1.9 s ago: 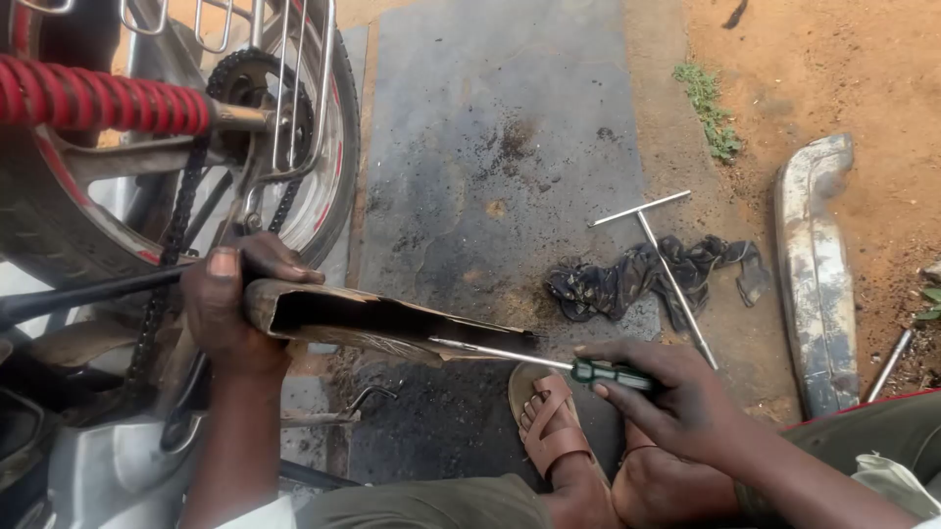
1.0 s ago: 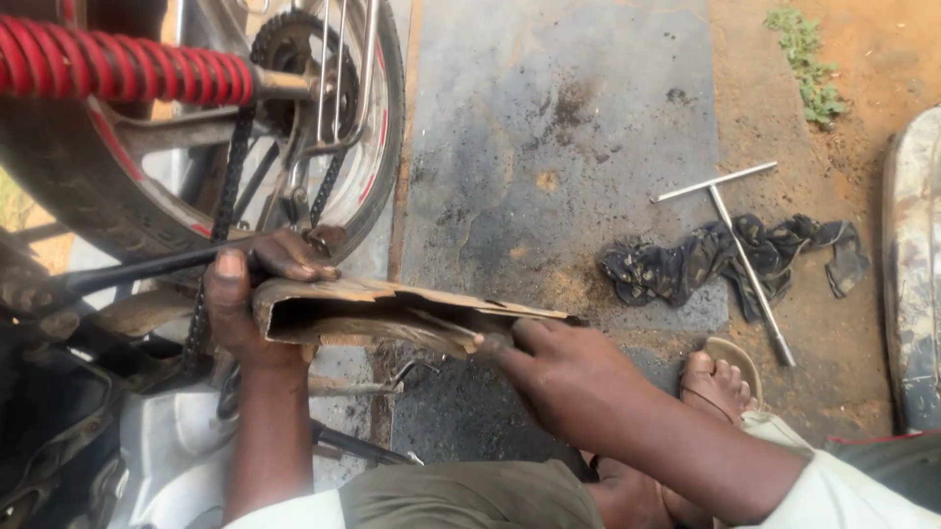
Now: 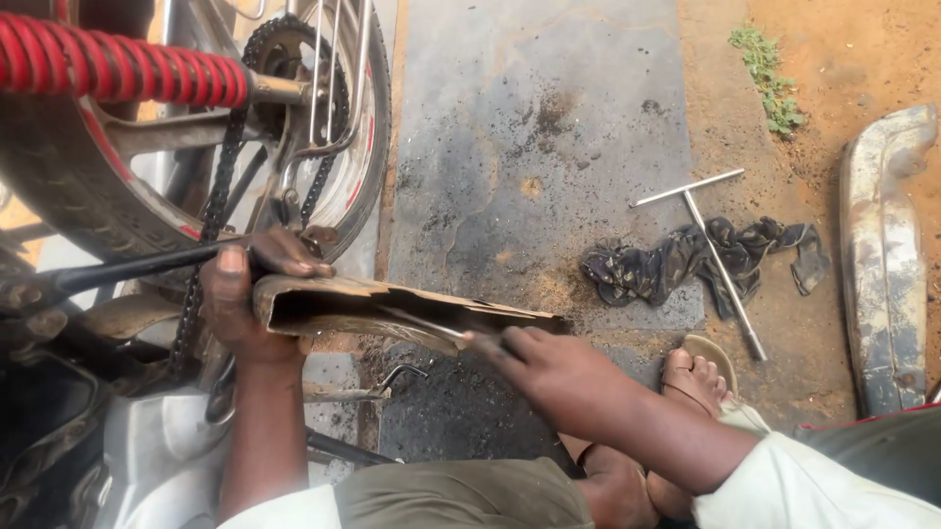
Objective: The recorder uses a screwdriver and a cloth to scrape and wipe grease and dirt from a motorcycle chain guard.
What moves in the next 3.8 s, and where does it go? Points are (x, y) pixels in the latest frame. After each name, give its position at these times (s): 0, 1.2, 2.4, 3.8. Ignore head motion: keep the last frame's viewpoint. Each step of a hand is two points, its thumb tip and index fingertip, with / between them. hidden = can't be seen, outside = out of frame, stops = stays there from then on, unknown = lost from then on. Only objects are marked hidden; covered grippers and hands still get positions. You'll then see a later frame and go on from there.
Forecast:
dirty brown metal chain guard: (397, 312) (380, 312) (350, 336) (333, 353)
green-handled screwdriver: (470, 339) (492, 335) (518, 345) (538, 326)
left hand: (228, 262)/(293, 277) (235, 242)/(280, 248) (204, 354)/(206, 333) (146, 386)/(165, 382)
right hand: (522, 375)/(464, 336) (527, 368)/(487, 325) (541, 358)/(529, 340) (548, 342)/(541, 333)

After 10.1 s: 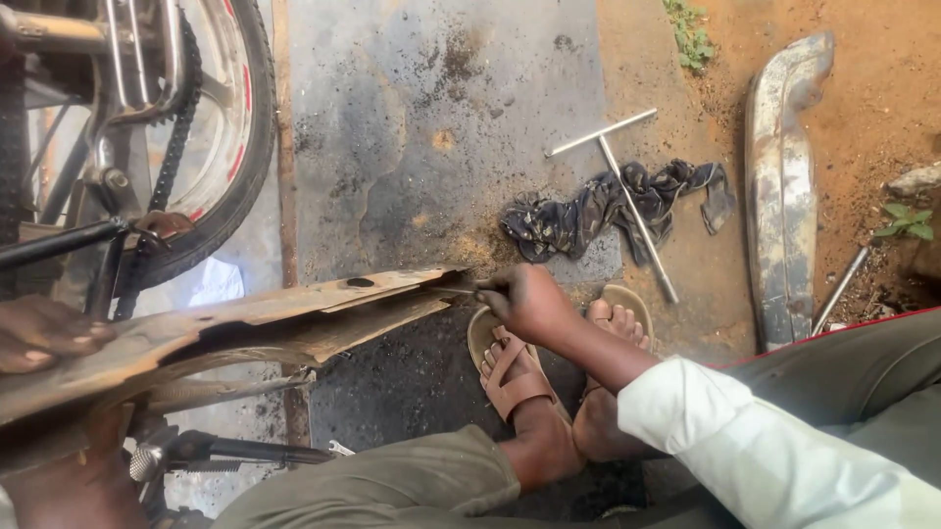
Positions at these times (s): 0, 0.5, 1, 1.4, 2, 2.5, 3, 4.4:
dirty brown metal chain guard: (243, 332) (252, 324) (238, 315) (246, 328) (269, 338) (260, 308) (277, 299) (192, 370)
green-handled screwdriver: (482, 292) (459, 322) (441, 324) (462, 319) (454, 325) (450, 280) (386, 401) (535, 217)
left hand: (98, 378)/(63, 368) (43, 369)/(67, 372) outside/(63, 374) outside/(69, 359) outside/(97, 353) outside/(25, 261) (170, 256)/(174, 222) (146, 416)/(137, 307)
right hand: (479, 298)/(480, 292) (457, 323)/(462, 307) (470, 351)/(458, 332) (469, 342)/(466, 321) (450, 344)/(447, 327) (479, 297)/(467, 257) (426, 420)/(373, 365) (562, 253)/(550, 230)

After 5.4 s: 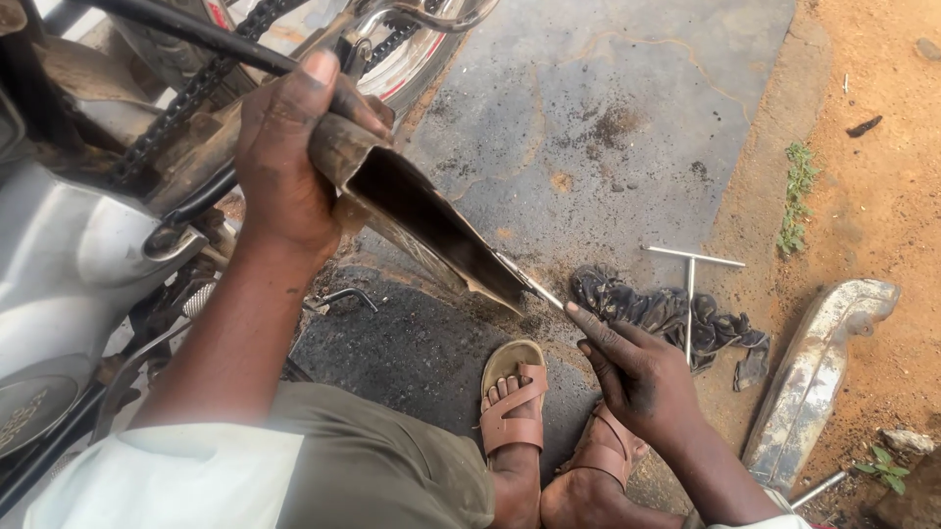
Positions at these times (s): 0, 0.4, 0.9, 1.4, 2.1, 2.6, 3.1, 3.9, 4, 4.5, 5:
dirty brown metal chain guard: (419, 217) (460, 206) (462, 219) (466, 226) (482, 230) (481, 238) (517, 252) (490, 249) (464, 236) (462, 240) (477, 239)
green-handled screwdriver: (562, 306) (570, 288) (570, 287) (550, 269) (549, 231) (560, 238) (564, 304) (576, 320) (577, 314) (559, 318) (521, 311)
left hand: (316, 80)/(361, 130) (380, 72)/(402, 137) (409, 71)/(409, 135) (402, 66)/(410, 144) (390, 82)/(404, 144) (377, 106)/(395, 159) (416, 131)/(433, 177) (356, 115)/(390, 164) (317, 106)/(358, 158) (321, 92)/(355, 140) (355, 133)/(387, 183)
right hand: (585, 352)/(571, 306) (596, 343)/(576, 293) (600, 333)/(572, 284) (599, 306)/(557, 268) (587, 293)/(537, 235) (605, 318)/(558, 246) (577, 349)/(558, 299) (571, 332)/(569, 310) (573, 331)/(578, 306) (562, 324)/(569, 323) (538, 336)/(542, 305)

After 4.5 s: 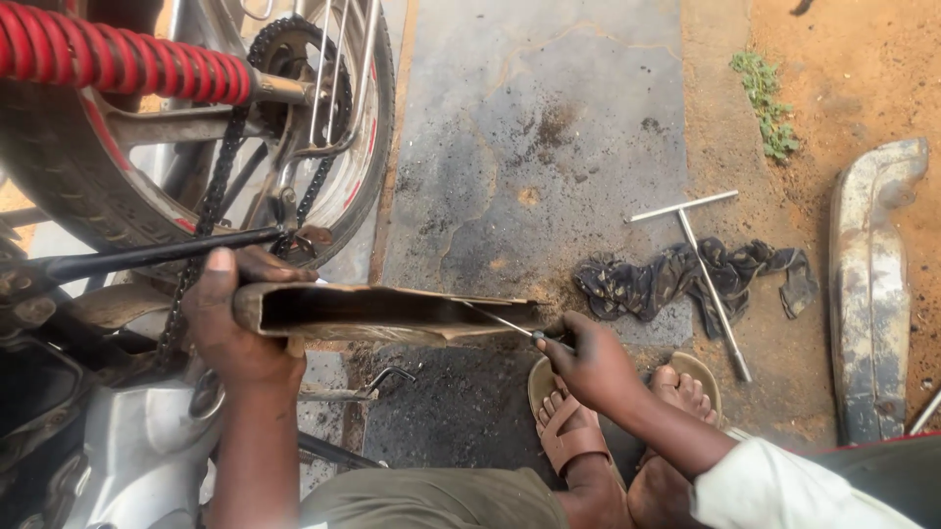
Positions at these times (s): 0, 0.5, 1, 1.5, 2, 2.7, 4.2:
dirty brown metal chain guard: (385, 313) (384, 312) (387, 319) (363, 304) (364, 305) (366, 300) (363, 319)
green-handled screwdriver: (529, 334) (484, 344) (422, 348) (414, 324) (433, 308) (450, 295) (500, 331)
left hand: (212, 260)/(261, 277) (238, 283)/(293, 300) (232, 275)/(284, 294) (214, 249)/(255, 269) (210, 245)/(253, 263) (202, 229)/(233, 244) (216, 235)/(239, 244)
right hand: (533, 338)/(541, 334) (505, 361)/(503, 330) (438, 366)/(440, 344) (457, 364)/(433, 330) (488, 346)/(433, 318) (501, 311)/(438, 289) (532, 324)/(494, 303)

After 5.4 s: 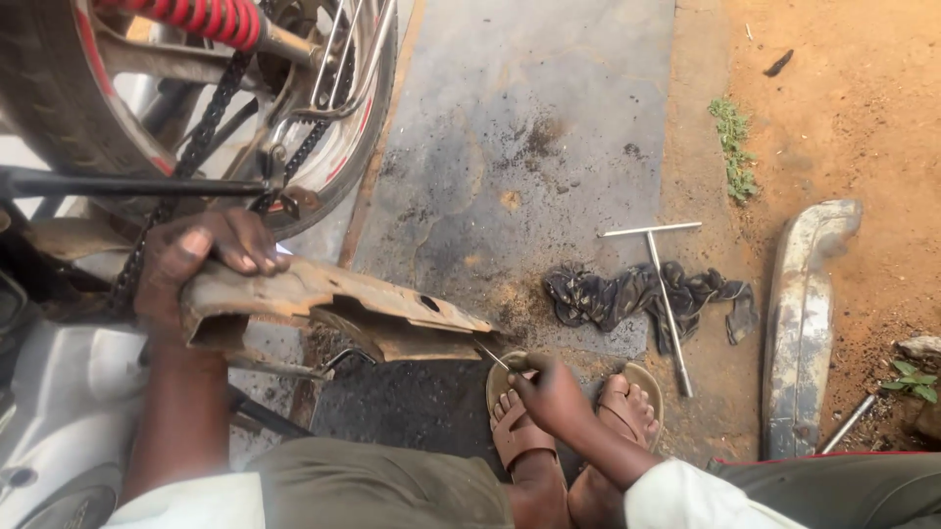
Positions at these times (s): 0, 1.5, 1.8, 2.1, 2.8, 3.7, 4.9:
dirty brown metal chain guard: (346, 310) (343, 302) (335, 322) (337, 311) (331, 314) (324, 302) (293, 276)
green-handled screwdriver: (507, 369) (524, 362) (530, 376) (519, 361) (530, 374) (511, 348) (540, 321)
left hand: (192, 248)/(241, 276) (185, 255)/(237, 288) (179, 255)/(233, 288) (178, 249)/(232, 281) (165, 253)/(211, 287) (155, 232)/(196, 270) (106, 221)/(167, 186)
right hand: (503, 376)/(503, 367) (534, 379)/(536, 375) (537, 379)/(539, 370) (524, 373)/(527, 363) (536, 382)/(537, 373) (523, 356)/(520, 345) (538, 323)/(537, 316)

